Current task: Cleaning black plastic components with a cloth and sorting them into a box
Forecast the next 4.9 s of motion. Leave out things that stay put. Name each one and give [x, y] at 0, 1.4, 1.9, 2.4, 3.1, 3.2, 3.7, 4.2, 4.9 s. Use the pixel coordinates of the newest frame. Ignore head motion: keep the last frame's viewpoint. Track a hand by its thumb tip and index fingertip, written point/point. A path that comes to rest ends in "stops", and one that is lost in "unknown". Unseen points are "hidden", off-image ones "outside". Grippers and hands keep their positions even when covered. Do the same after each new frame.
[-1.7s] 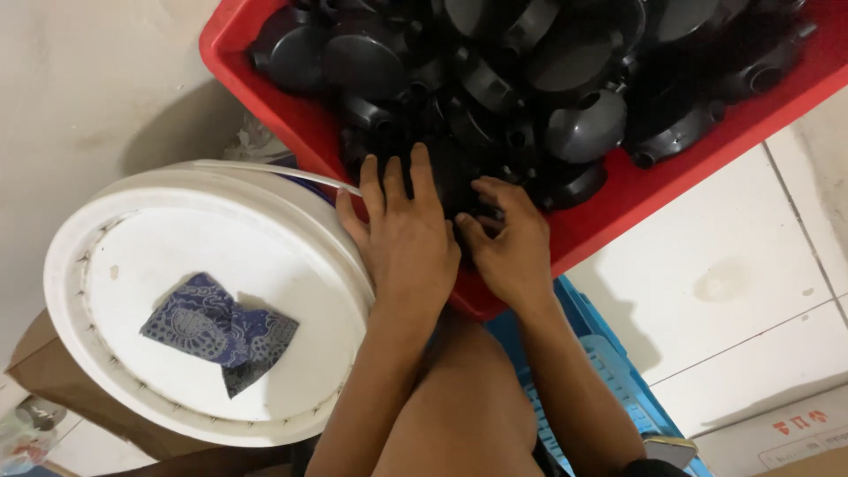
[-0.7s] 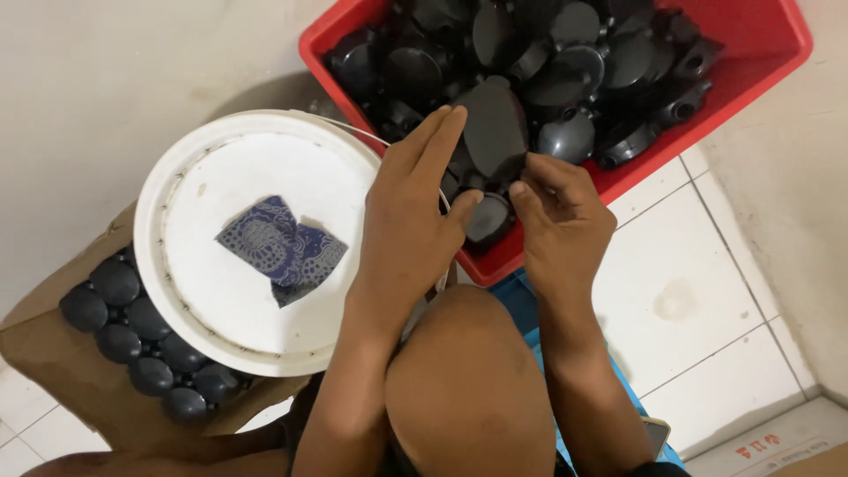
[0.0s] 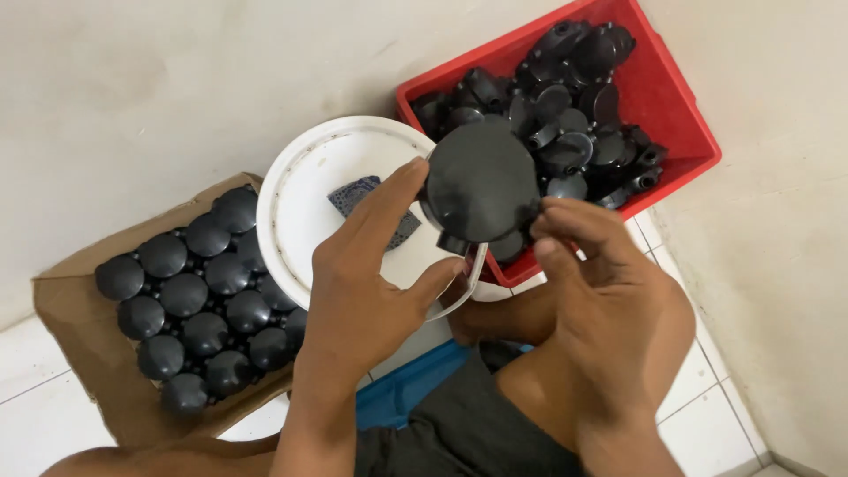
round black plastic component: [480, 182] [344, 235] [337, 238] [340, 235] [339, 234] [336, 232] [338, 233] [342, 228] [345, 229]
blue patterned cloth: [371, 209] [382, 216] [347, 209] [345, 228] [346, 216] [340, 216] [343, 217] [346, 212] [345, 225]
left hand: [462, 261]/[422, 168] [350, 268]/[313, 229] [362, 258]/[311, 200] [358, 263]/[308, 194] [340, 252]/[305, 194] [340, 255]/[301, 194] [335, 253]/[302, 193] [340, 259]/[301, 192] [342, 251]/[305, 194]
right hand: [546, 240]/[548, 218] [422, 199]/[422, 201] [359, 243]/[336, 238] [347, 230]/[332, 215] [338, 244]/[320, 226] [339, 265]/[320, 238] [324, 277]/[321, 230] [330, 264]/[326, 215] [328, 293]/[322, 245]

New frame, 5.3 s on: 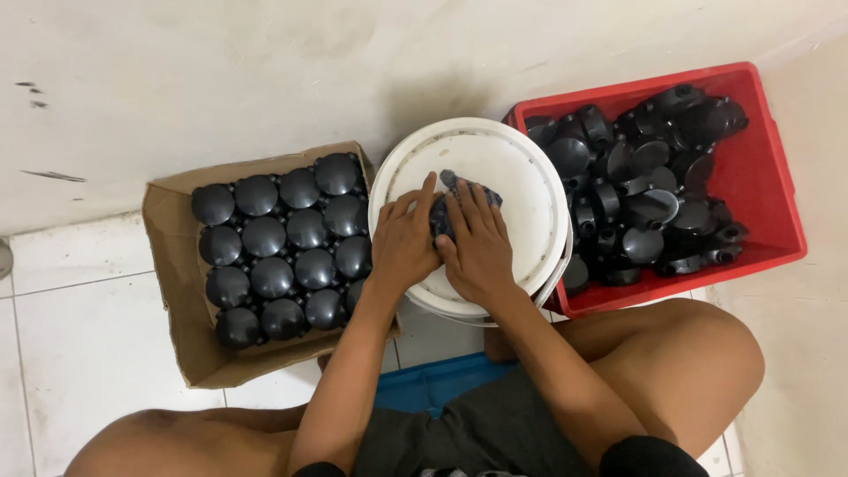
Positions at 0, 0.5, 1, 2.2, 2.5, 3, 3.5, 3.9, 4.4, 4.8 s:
round black plastic component: [454, 217] [455, 220] [457, 219] [455, 218] [456, 219] [458, 216] [459, 216] [460, 218] [472, 207] [466, 206]
blue patterned cloth: [465, 203] [464, 210] [468, 229] [471, 207] [468, 207] [470, 220] [484, 222] [488, 226] [485, 241] [495, 211]
left hand: [440, 240]/[430, 172] [452, 248]/[435, 176] [444, 239]/[424, 171] [452, 246]/[438, 186] [445, 239]/[443, 191] [444, 239]/[442, 191] [459, 246]/[442, 192] [460, 247]/[443, 191] [451, 234]/[449, 189] [461, 240]/[445, 217]
right hand: [438, 235]/[448, 195] [458, 238]/[466, 200] [448, 266]/[455, 226] [451, 236]/[461, 194] [451, 236]/[469, 195] [448, 240]/[485, 201] [477, 230]/[485, 230] [486, 235]/[486, 243] [482, 248]/[480, 260] [495, 215]/[494, 211]

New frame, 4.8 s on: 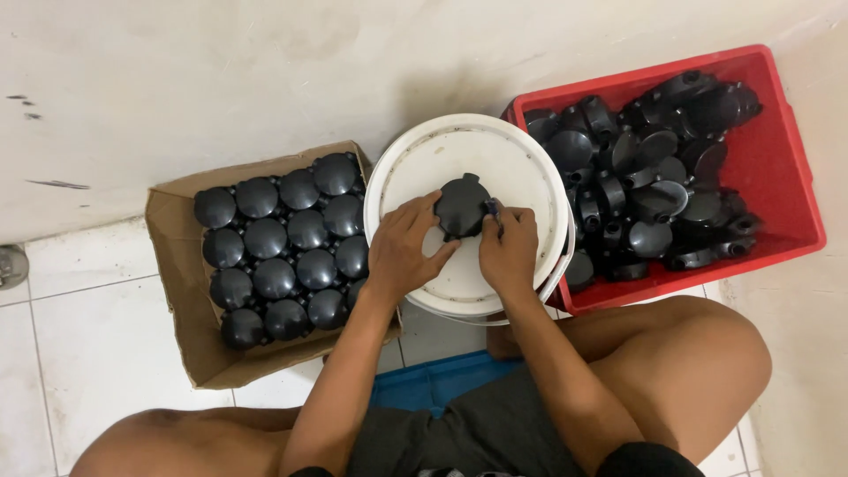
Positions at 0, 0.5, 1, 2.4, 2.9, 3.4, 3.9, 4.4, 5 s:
blue patterned cloth: [493, 211] [497, 226] [495, 234] [495, 242] [494, 230] [492, 230] [489, 252] [489, 247] [487, 238]
left hand: [458, 241]/[441, 218] [457, 239]/[445, 207] [455, 247]/[446, 209] [458, 245]/[445, 210] [479, 254]/[448, 190] [465, 252]/[453, 195] [473, 244]/[449, 189] [477, 234]/[447, 188] [469, 233]/[444, 188]
right hand: [492, 215]/[492, 210] [493, 227]/[496, 229] [481, 221]/[489, 231] [482, 273]/[486, 224] [494, 233]/[488, 229] [489, 240]/[476, 245] [500, 263]/[487, 266] [487, 249]/[480, 257] [490, 254]/[485, 258]

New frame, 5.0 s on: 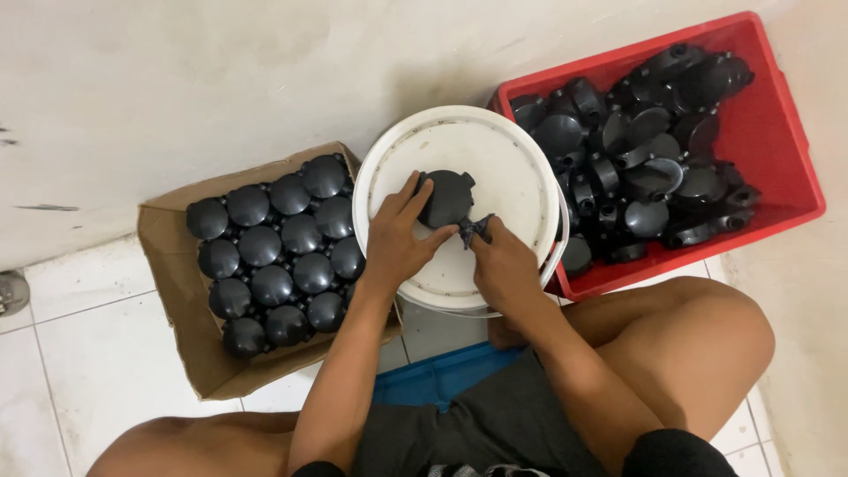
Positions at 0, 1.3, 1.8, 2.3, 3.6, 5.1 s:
round black plastic component: [444, 199] [444, 200] [440, 197] [433, 208] [444, 211] [452, 218]
blue patterned cloth: [477, 231] [480, 200] [472, 186] [497, 186] [471, 186] [491, 216]
left hand: [457, 227]/[429, 183] [443, 216]/[427, 185] [438, 213]/[423, 179] [444, 235]/[432, 187] [444, 244]/[463, 204] [449, 249]/[467, 207]
right hand: [481, 246]/[476, 251] [482, 223]/[468, 229] [478, 211]/[456, 202] [505, 207]/[486, 207] [481, 213]/[475, 213] [476, 217]/[480, 217]

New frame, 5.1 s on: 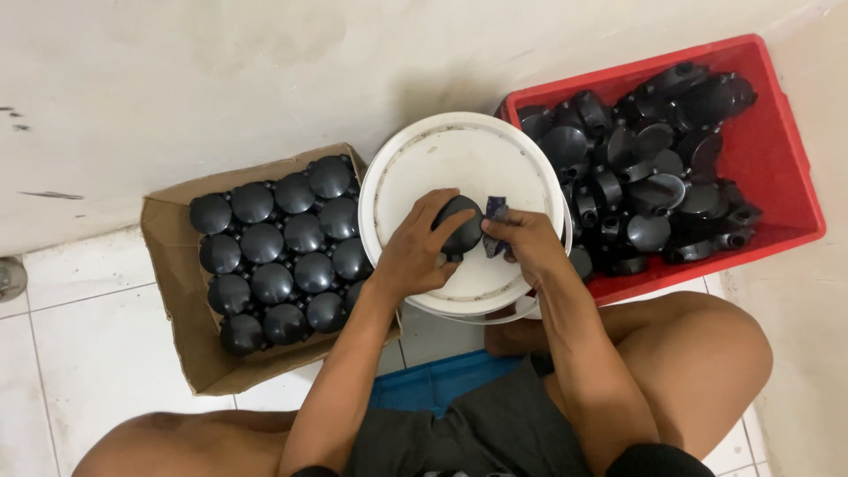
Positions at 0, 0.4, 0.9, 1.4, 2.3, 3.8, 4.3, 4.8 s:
blue patterned cloth: [496, 224] [508, 208] [493, 201] [459, 172] [491, 204] [476, 201] [490, 252] [499, 205]
left hand: [453, 255]/[473, 213] [445, 254]/[473, 214] [441, 249]/[476, 212] [446, 251]/[465, 236] [461, 244]/[478, 213] [471, 262]/[470, 217] [463, 250]/[453, 201] [451, 274]/[470, 222]
right hand: [481, 223]/[484, 224] [503, 210]/[512, 227] [482, 208]/[492, 212] [459, 169]/[464, 182] [493, 211]/[493, 235] [512, 181]/[451, 197] [488, 209]/[467, 225] [471, 221]/[472, 195]

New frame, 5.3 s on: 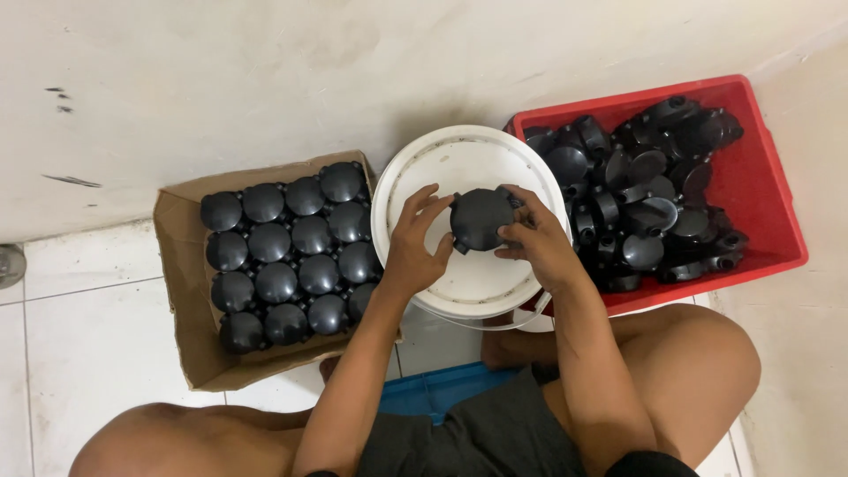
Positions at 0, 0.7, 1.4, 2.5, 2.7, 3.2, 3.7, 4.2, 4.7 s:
round black plastic component: [481, 219] [456, 198] [305, 198] [303, 195] [301, 193] [299, 193] [299, 193] hidden hidden
left hand: [446, 233]/[454, 196] [417, 205]/[417, 194] [278, 201]/[265, 194] [296, 202]/[281, 198] [294, 200]/[280, 198] [296, 220]/[289, 214] [284, 207]/[282, 202] [335, 144]/[341, 142] [620, 144]/[612, 170]
right hand: [500, 230]/[502, 186] [489, 208]/[492, 203] [337, 214]/[345, 198] [301, 215]/[320, 205] [302, 212]/[319, 199] [303, 229]/[310, 212] [302, 221]/[300, 204] [372, 153]/[384, 180] [631, 167]/[641, 184]

